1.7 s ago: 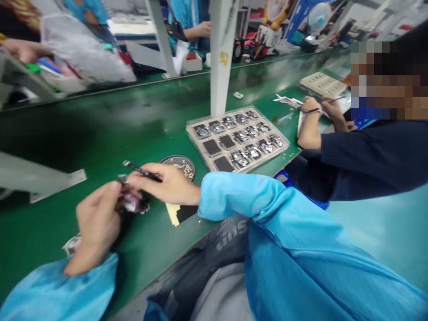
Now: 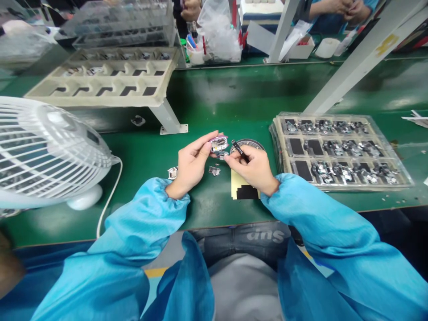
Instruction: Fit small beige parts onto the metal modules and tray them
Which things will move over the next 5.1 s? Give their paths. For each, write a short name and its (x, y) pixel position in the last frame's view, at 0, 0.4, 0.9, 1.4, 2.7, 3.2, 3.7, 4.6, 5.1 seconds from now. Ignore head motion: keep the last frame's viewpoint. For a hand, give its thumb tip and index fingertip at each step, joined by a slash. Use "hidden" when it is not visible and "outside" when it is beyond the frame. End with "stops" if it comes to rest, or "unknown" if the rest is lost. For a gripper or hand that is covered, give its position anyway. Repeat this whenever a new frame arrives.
black tweezers: (240, 152) (243, 151) (242, 145) (247, 143) (239, 146) (239, 150) (236, 155) (241, 145) (247, 150)
purple plastic casing: (219, 144) (221, 146) (221, 149) (225, 149) (224, 152) (223, 151) (221, 154) (207, 122) (193, 122)
left hand: (214, 143)/(218, 132) (212, 142)/(218, 134) (215, 146)/(223, 138) (227, 157)/(226, 138) (223, 153)/(222, 148) (222, 153)/(225, 148) (222, 154)/(226, 149) (205, 124)/(204, 117) (185, 177)/(184, 157)
right hand: (225, 157)/(232, 163) (225, 156)/(230, 161) (226, 152)/(231, 158) (227, 151)/(234, 151) (228, 150)/(231, 151) (228, 154)/(227, 153) (226, 156)/(225, 155) (242, 151)/(240, 149) (239, 149)/(238, 156)

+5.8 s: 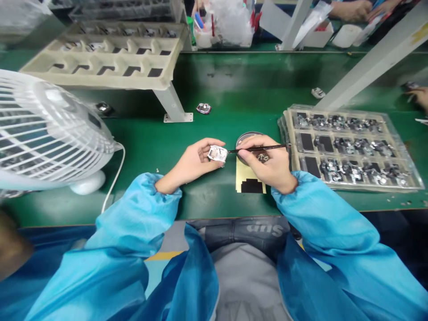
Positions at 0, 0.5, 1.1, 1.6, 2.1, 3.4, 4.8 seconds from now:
black tweezers: (259, 148) (257, 151) (251, 149) (274, 169) (275, 171) (272, 180) (274, 181)
white plastic casing: (217, 153) (217, 156) (213, 157) (229, 172) (237, 177) (236, 176) (241, 170)
left hand: (225, 165)/(226, 145) (223, 160)/(227, 149) (218, 155)/(223, 149) (236, 168)/(239, 165) (238, 176)/(241, 173) (233, 179)/(243, 171) (241, 168)/(243, 163)
right hand: (240, 153)/(240, 149) (238, 156)/(238, 151) (236, 155)/(239, 154) (257, 174)/(261, 171) (259, 176)/(263, 172) (255, 185)/(257, 180) (256, 184)/(261, 178)

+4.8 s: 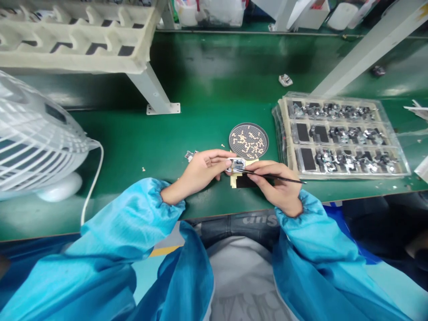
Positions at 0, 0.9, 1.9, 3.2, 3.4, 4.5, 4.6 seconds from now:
black tweezers: (271, 176) (268, 185) (225, 164) (234, 131) (234, 132) (230, 136) (231, 137)
white plastic casing: (236, 166) (236, 169) (183, 123) (210, 138) (210, 139) (210, 142) (211, 142)
metal electronic module: hidden hidden (212, 158) (211, 142) stops
left hand: (236, 163)/(237, 157) (238, 166)/(238, 159) (187, 117)/(183, 115) (215, 153)/(213, 128) (215, 151)/(212, 128) (219, 149)/(216, 137) (220, 149)/(218, 140)
right hand: (252, 179)/(257, 174) (249, 184)/(245, 182) (223, 166)/(221, 162) (215, 141)/(221, 150) (216, 140)/(223, 151) (210, 147)/(217, 142) (210, 147)/(217, 143)

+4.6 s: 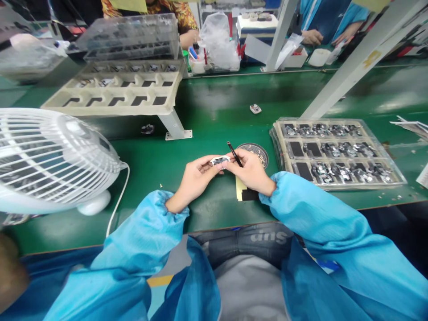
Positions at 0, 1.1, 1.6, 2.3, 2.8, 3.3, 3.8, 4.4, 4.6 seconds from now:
black tweezers: (235, 155) (232, 162) (250, 149) (265, 150) (272, 161) (262, 177) (279, 178) (279, 180) (276, 181)
white plastic casing: (220, 160) (217, 163) (213, 156) hidden hidden (200, 125) stops
white plastic casing: (255, 109) (255, 109) (255, 109) (255, 109) (240, 120) (240, 183) stops
metal electronic module: (220, 161) hidden (213, 156) hidden hidden hidden hidden hidden hidden
left hand: (226, 166)/(225, 158) (220, 165)/(223, 161) (215, 158)/(212, 150) (245, 120)/(239, 106) (246, 129)/(239, 120) (240, 191)/(244, 176) (245, 187)/(242, 174) (244, 181)/(243, 176) (243, 180)/(242, 175)
right hand: (218, 165)/(224, 161) (225, 164)/(222, 162) (247, 152)/(245, 151) (263, 139)/(254, 158) (262, 163)/(261, 161) (254, 181)/(255, 178) (268, 181)/(270, 178) (265, 181)/(267, 178) (259, 182)/(261, 179)

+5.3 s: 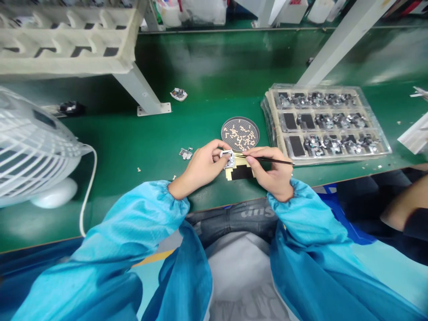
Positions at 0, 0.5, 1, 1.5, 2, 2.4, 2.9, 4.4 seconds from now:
black tweezers: (266, 160) (262, 161) (276, 161) (288, 161) (352, 138) (354, 136) (221, 130) (227, 132)
white plastic casing: (228, 158) (226, 157) (230, 154) (224, 155) (224, 150) (223, 158) hidden (205, 132)
metal electronic module: (314, 145) (314, 145) (314, 145) (314, 145) hidden hidden hidden (207, 139)
left hand: (231, 156)/(230, 152) (231, 151)/(231, 148) (227, 150)/(225, 147) (226, 155)/(225, 150) (230, 153)/(221, 144) (230, 150)/(219, 147) unknown
right hand: (247, 161)/(250, 157) (245, 165)/(247, 161) (255, 162)/(262, 158) (281, 161)/(272, 161) (340, 139)/(341, 134) (343, 139)/(346, 137) (214, 143)/(213, 138) (211, 138)/(216, 145)

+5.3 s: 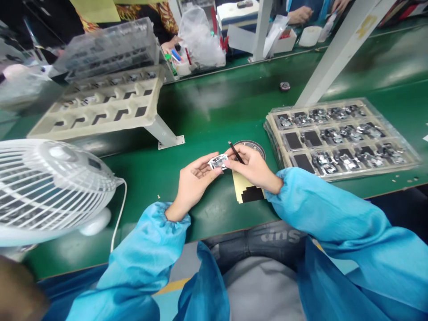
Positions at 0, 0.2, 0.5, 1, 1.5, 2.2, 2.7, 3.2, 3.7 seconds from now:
black tweezers: (236, 153) (237, 154) (236, 156) (235, 157) (235, 159) (233, 163) (233, 162) (246, 150) (246, 167)
white plastic casing: (219, 161) (215, 162) (216, 165) (222, 165) (223, 167) (216, 169) (219, 165) (194, 123) (193, 128)
left hand: (223, 171)/(217, 154) (221, 170)/(217, 154) (223, 172)/(217, 157) (224, 168)/(222, 157) (225, 169)/(224, 162) (220, 168)/(223, 162) (217, 164)/(217, 151) (199, 128)/(195, 116) (203, 181)/(199, 174)
right hand: (221, 165)/(226, 157) (222, 165)/(224, 156) (222, 166)/(223, 159) (224, 167)/(223, 163) (224, 167)/(227, 166) (225, 166)/(223, 165) (226, 164)/(226, 162) (241, 153)/(242, 152) (242, 173)/(238, 172)

